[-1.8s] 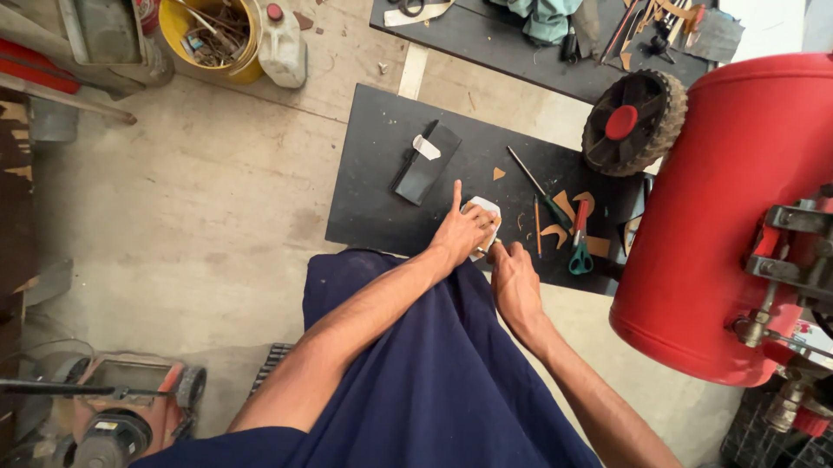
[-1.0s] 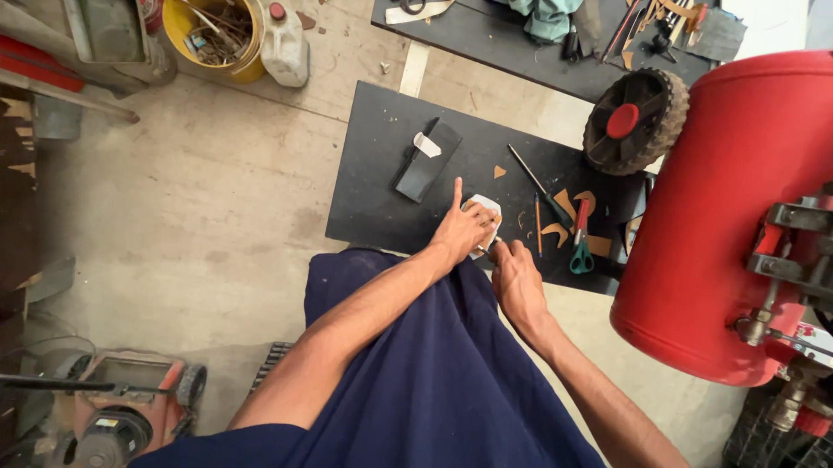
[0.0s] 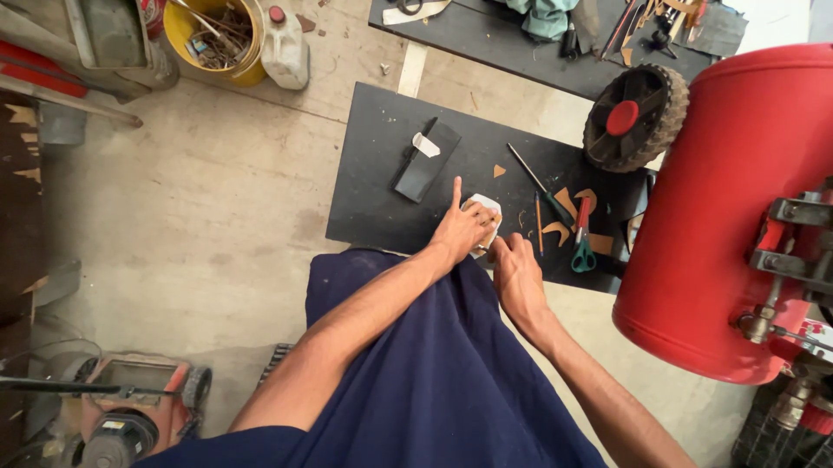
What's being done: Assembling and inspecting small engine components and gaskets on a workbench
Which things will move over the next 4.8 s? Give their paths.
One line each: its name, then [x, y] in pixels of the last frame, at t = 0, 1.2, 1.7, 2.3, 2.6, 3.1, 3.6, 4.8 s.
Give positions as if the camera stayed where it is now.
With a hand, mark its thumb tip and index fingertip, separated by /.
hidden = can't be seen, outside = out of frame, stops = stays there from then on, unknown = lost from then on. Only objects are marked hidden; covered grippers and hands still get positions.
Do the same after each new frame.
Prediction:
right hand: [497, 263]/[495, 261] [487, 255]/[507, 260] [482, 253]/[507, 260] [492, 251]/[507, 260] [494, 267]/[494, 262] [494, 265]/[498, 259] [497, 262]/[502, 259] [480, 267]/[502, 248]

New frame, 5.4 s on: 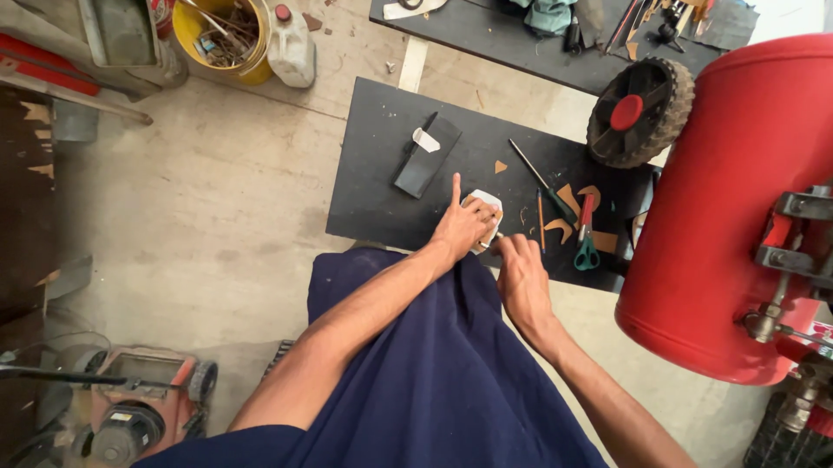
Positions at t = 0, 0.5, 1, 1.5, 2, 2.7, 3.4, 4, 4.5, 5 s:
long steel bolt: [495, 251] [524, 251] [529, 266] [523, 239] [427, 222] [547, 197] hidden hidden [505, 267] [520, 285]
left hand: [481, 234]/[496, 221] [482, 230]/[498, 217] [471, 246]/[496, 221] [498, 242]/[499, 217] [426, 232]/[437, 230] [464, 264]/[462, 264] [471, 259]/[455, 244] [459, 207]/[470, 180] [480, 197]/[496, 175] [470, 234]/[494, 212]
right hand: [503, 260]/[496, 258] [546, 258]/[554, 253] [553, 281]/[555, 280] [525, 264]/[522, 259] [463, 277]/[462, 272] [541, 206]/[536, 211] [495, 176]/[490, 193] [530, 238]/[503, 242] [509, 265]/[487, 262] [524, 284]/[503, 281]

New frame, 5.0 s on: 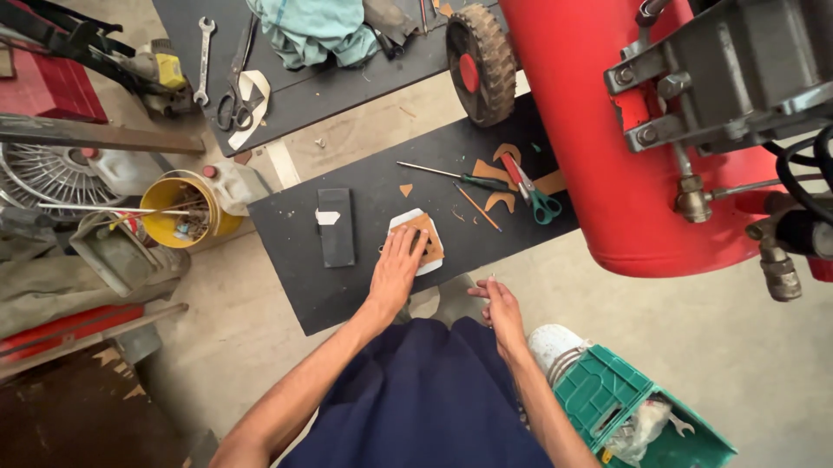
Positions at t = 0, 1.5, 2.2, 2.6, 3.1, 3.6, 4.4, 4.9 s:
long steel bolt: [492, 279] [446, 244] hidden hidden hidden hidden hidden hidden
left hand: [420, 263]/[425, 233] [423, 244]/[425, 230] [417, 239]/[418, 233] [425, 235]/[423, 232] [427, 236]/[426, 233] [433, 236]/[430, 232] [426, 240]/[426, 232] [419, 246]/[422, 244]
right hand: [492, 278]/[477, 284] [445, 250]/[450, 244] [444, 246]/[454, 247] [447, 251]/[459, 246] [455, 253]/[462, 254] [454, 243]/[460, 252] [445, 239]/[452, 242] [441, 244]/[453, 250]

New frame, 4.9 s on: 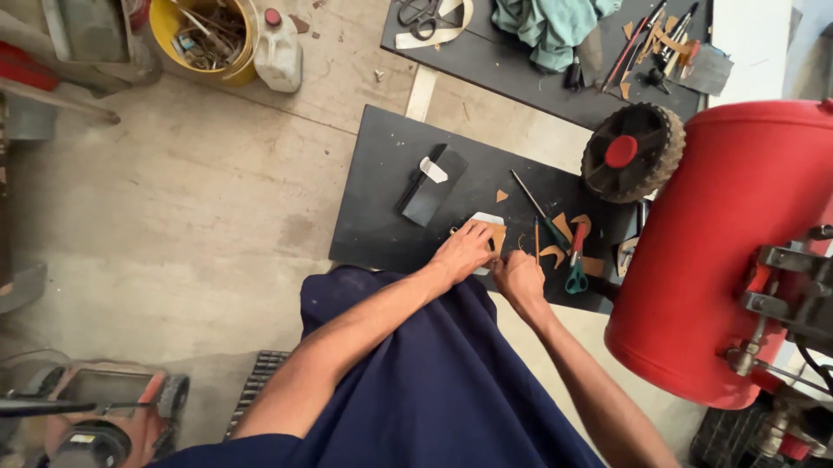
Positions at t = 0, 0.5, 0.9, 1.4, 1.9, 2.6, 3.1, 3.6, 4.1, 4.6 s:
right hand: [500, 260]/[501, 270] [497, 260]/[497, 267] [500, 265]/[499, 271] [500, 267]/[503, 267] [498, 269]/[501, 271] [492, 258]/[510, 272] [490, 259]/[517, 259] [496, 254]/[506, 266] stops

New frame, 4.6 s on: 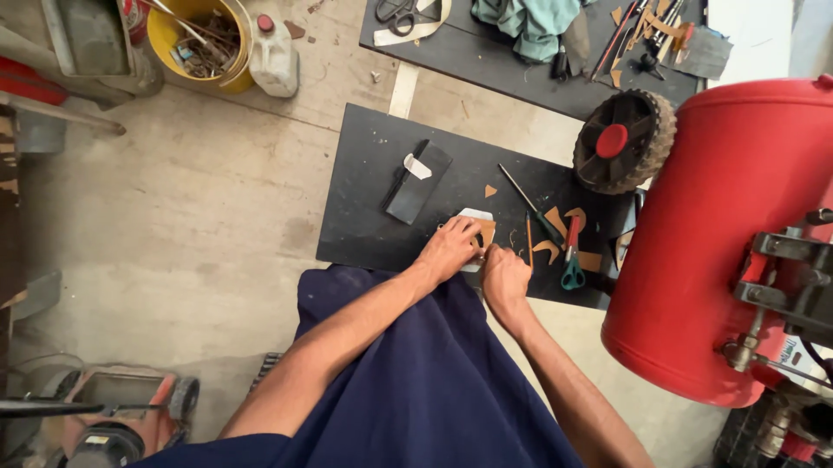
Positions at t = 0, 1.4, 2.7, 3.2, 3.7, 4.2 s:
long steel bolt: hidden [494, 254] [497, 243] [503, 236] [500, 234] [503, 247]
left hand: [479, 248]/[473, 245] [472, 263]/[487, 243] [472, 259]/[489, 227] [470, 261]/[485, 230] stops
right hand: [484, 251]/[491, 263] [476, 253]/[488, 251] [506, 247]/[503, 245] [509, 241]/[512, 235] [501, 237]/[506, 232] [544, 198]/[548, 185]

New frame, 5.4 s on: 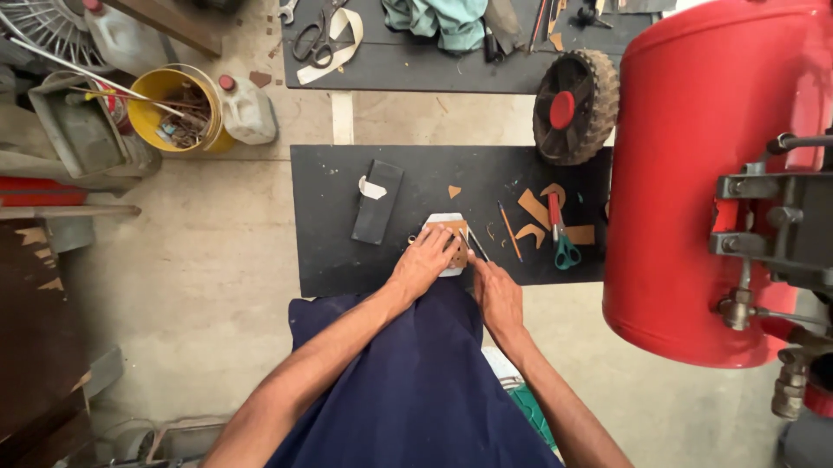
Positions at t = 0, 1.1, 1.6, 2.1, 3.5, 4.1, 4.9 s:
long green-handled screwdriver: [487, 266] [488, 265] [489, 261] [508, 233] [504, 236] [498, 281] [511, 269]
right hand: [476, 271]/[468, 255] [487, 277]/[473, 244] [490, 279]/[475, 240] [482, 241]/[487, 239] [485, 228]/[485, 216] [474, 259]/[466, 244] [479, 268]/[470, 238]

